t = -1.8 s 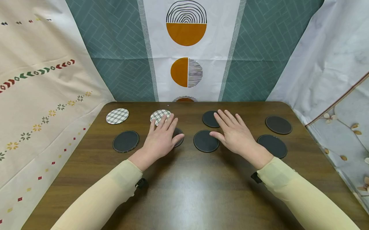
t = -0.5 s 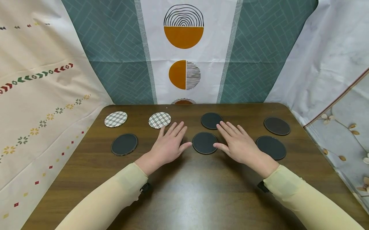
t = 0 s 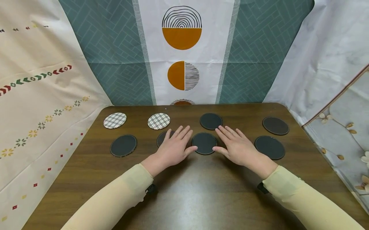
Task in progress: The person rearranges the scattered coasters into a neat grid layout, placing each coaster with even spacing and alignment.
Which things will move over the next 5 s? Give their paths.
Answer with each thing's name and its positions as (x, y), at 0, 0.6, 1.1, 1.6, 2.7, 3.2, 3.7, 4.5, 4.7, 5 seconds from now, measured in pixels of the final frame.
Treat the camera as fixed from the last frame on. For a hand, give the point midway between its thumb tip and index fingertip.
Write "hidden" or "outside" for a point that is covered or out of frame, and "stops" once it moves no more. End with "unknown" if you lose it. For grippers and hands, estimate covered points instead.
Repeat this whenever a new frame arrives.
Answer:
round black coaster: (205, 144) (205, 144) (205, 144) (205, 144) (205, 144) (205, 144) (206, 144) (215, 144) stops
left hand: (193, 140) (198, 144) (197, 145) (196, 143) (195, 142) (195, 143) (196, 144) (204, 142) stops

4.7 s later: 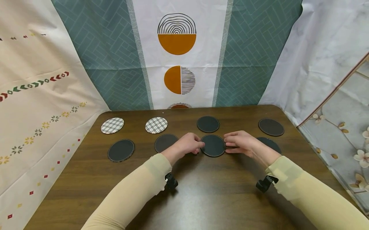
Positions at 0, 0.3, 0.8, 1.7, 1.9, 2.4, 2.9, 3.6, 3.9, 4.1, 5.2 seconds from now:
left hand: (202, 145) (202, 145) (200, 143) (198, 122) (198, 121) (198, 121) (199, 121) (201, 121) (202, 122) stops
right hand: (222, 138) (222, 138) (224, 136) (221, 123) (220, 123) (217, 123) (216, 123) (217, 122) (218, 123) stops

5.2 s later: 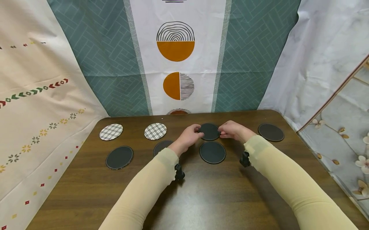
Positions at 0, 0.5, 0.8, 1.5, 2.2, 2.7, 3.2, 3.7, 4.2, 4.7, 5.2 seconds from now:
left hand: (201, 130) (200, 129) (202, 128) (217, 129) (235, 139) (246, 146) (251, 150) (253, 151) stops
right hand: (217, 130) (220, 130) (226, 130) (246, 135) (266, 143) (276, 148) (280, 151) (280, 152) (277, 153) stops

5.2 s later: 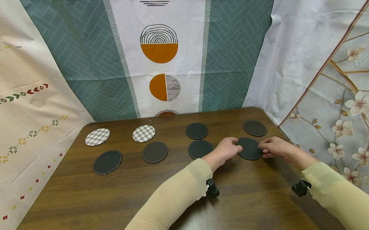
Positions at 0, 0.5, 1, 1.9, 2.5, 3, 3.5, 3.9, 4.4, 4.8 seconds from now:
round black coaster: (250, 148) (247, 147) (243, 144) (226, 139) (224, 139) (225, 140) (225, 142) (225, 144) stops
left hand: (239, 145) (235, 144) (229, 141) (212, 138) (211, 138) (212, 140) (213, 140) (212, 140) (207, 139) (206, 140)
right hand: (259, 145) (258, 144) (253, 141) (236, 135) (234, 134) (234, 136) (233, 137) (233, 138) stops

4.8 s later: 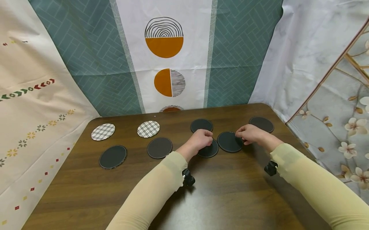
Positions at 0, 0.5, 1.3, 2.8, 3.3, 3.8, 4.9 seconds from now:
round dark brown coaster: (261, 125) (261, 125) (261, 125) (261, 125) (261, 125) hidden (250, 126)
left hand: (211, 137) (211, 138) (211, 138) (237, 122) stops
right hand: (236, 134) (237, 135) (238, 136) (272, 123) (271, 122) unknown

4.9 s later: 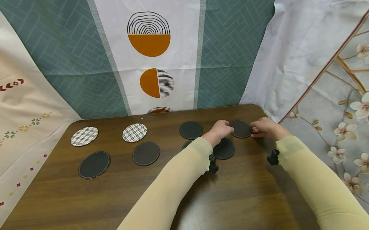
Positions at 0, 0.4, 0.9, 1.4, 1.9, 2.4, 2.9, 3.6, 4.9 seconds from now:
round dark brown coaster: (240, 129) (238, 128) (230, 123) (219, 123) (217, 125) (216, 127) (214, 128) stops
left hand: (230, 126) (229, 124) (219, 119) (207, 120) (205, 122) (204, 123) (200, 121) (193, 121) (159, 130)
right hand: (249, 127) (247, 125) (243, 120) (230, 120) (227, 122) (225, 124) (223, 124) (221, 124) (206, 124)

